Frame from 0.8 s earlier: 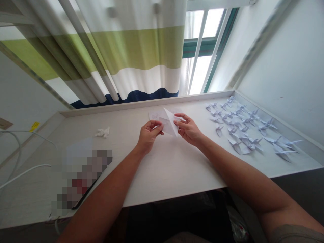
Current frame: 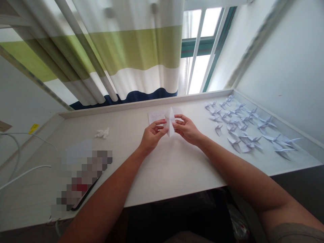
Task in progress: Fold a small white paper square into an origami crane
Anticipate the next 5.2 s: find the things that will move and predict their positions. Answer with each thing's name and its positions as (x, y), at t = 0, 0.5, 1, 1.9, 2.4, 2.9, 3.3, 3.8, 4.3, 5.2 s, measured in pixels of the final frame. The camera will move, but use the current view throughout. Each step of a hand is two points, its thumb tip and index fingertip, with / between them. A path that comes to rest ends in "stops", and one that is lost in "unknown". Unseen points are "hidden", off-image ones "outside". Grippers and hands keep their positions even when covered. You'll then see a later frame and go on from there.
small folded white origami paper: (170, 122) (167, 123) (164, 121) (168, 126) (168, 126) (166, 126) (166, 126) (167, 128) stops
right hand: (171, 123)/(173, 118) (171, 123)/(175, 122) (166, 129)/(169, 123) (169, 128)/(165, 118) (171, 125)/(169, 120) (169, 127)/(167, 121) (167, 127)/(166, 125) (167, 127)/(167, 126) (167, 127)/(166, 126) (165, 127)/(166, 129)

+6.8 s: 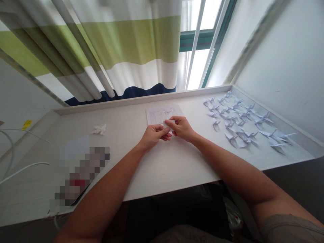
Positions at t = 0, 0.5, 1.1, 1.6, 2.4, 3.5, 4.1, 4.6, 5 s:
small folded white origami paper: (168, 126) (170, 126) (169, 126) (166, 124) (162, 120) (163, 125) stops
left hand: (173, 128)/(167, 134) (171, 127)/(172, 133) (172, 128)/(169, 134) (170, 126)/(167, 131) (167, 123)/(166, 125) (163, 123)/(166, 129) (167, 124)/(167, 132) (170, 124)/(168, 125) (170, 125)/(169, 126)
right hand: (163, 121)/(167, 125) (165, 121)/(168, 126) (167, 119)/(171, 129) (166, 123)/(174, 133) (164, 124)/(166, 126) (166, 125)/(164, 126) (166, 126)/(165, 129) (165, 123)/(167, 121) (164, 125)/(167, 126)

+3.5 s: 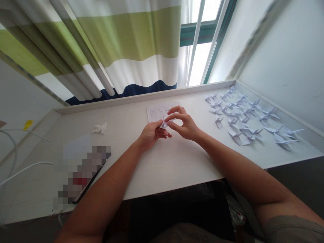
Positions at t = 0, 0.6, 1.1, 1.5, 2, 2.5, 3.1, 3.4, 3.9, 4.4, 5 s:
small folded white origami paper: (164, 123) (164, 123) (165, 121) (164, 122) (161, 121) (161, 122) (161, 123) (165, 122) (168, 125) (171, 124) (173, 124)
left hand: (164, 120)/(167, 127) (168, 122)/(168, 130) (171, 122)/(169, 123) (171, 123)/(170, 124) (168, 121)/(167, 122) (172, 124)/(169, 125) (173, 125)/(170, 128) (173, 125)/(172, 129) (176, 132)/(174, 133) (176, 132)/(175, 136) (166, 120)/(172, 128)
right hand: (167, 123)/(165, 124) (167, 124)/(166, 127) (165, 121)/(168, 118) (164, 123)/(168, 124) (165, 125)/(165, 123) (165, 121)/(167, 122) (166, 122)/(167, 124) (167, 119)/(170, 124) (168, 119)/(171, 125) (170, 114)/(170, 120) (168, 118)/(171, 122)

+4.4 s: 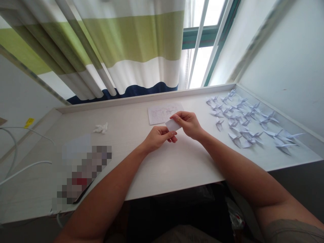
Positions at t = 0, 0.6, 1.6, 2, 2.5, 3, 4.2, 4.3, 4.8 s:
small folded white origami paper: (173, 125) (175, 125) (170, 123) (170, 125) (165, 131) stops
left hand: (178, 133)/(176, 137) (168, 121)/(173, 130) (169, 120)/(169, 127) (172, 124)/(168, 130) (163, 133)/(161, 128) (164, 135)/(163, 138) (161, 135)/(161, 137) (162, 135)/(161, 138) (161, 136)/(161, 134)
right hand: (172, 116)/(172, 121) (170, 119)/(172, 123) (170, 118)/(174, 125) (171, 118)/(175, 128) (169, 137)/(166, 136) (168, 131)/(168, 134) stops

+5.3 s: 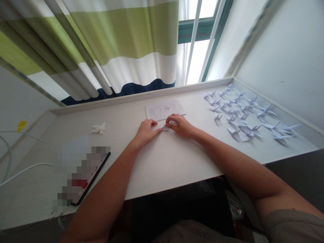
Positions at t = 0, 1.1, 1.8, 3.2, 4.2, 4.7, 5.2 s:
small folded white origami paper: (164, 126) (164, 120) (165, 121) (163, 118) (165, 120) (168, 124) (167, 124)
left hand: (161, 130)/(158, 125) (170, 125)/(169, 122) (173, 128)/(169, 131) (171, 124)/(171, 127) (172, 125)/(171, 129) (170, 125)/(168, 129) (168, 123)/(168, 128)
right hand: (166, 125)/(166, 127) (165, 121)/(168, 122) (165, 120)/(169, 120) (165, 120)/(167, 121) (166, 118)/(172, 125) (166, 120)/(163, 118) (169, 121)/(161, 119)

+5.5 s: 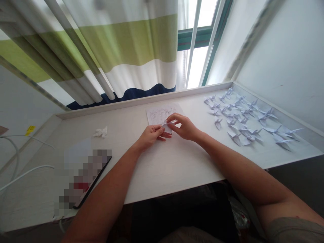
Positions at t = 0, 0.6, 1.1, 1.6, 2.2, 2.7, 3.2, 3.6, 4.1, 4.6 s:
left hand: (168, 127)/(169, 131) (164, 125)/(167, 130) (169, 127)/(168, 132) (171, 130)/(169, 134) (171, 127)/(170, 133) (170, 128)/(172, 132) (171, 131)/(171, 132) (172, 132)/(171, 134) (172, 128)/(172, 130) (170, 125)/(169, 127)
right hand: (168, 125)/(166, 125) (168, 126)/(171, 126) (171, 120)/(168, 120) (165, 124)/(167, 127) (166, 121)/(167, 126) (167, 122)/(167, 126) (167, 121)/(166, 123) (167, 121)/(166, 123) (165, 123)/(164, 120) (168, 120)/(167, 115)

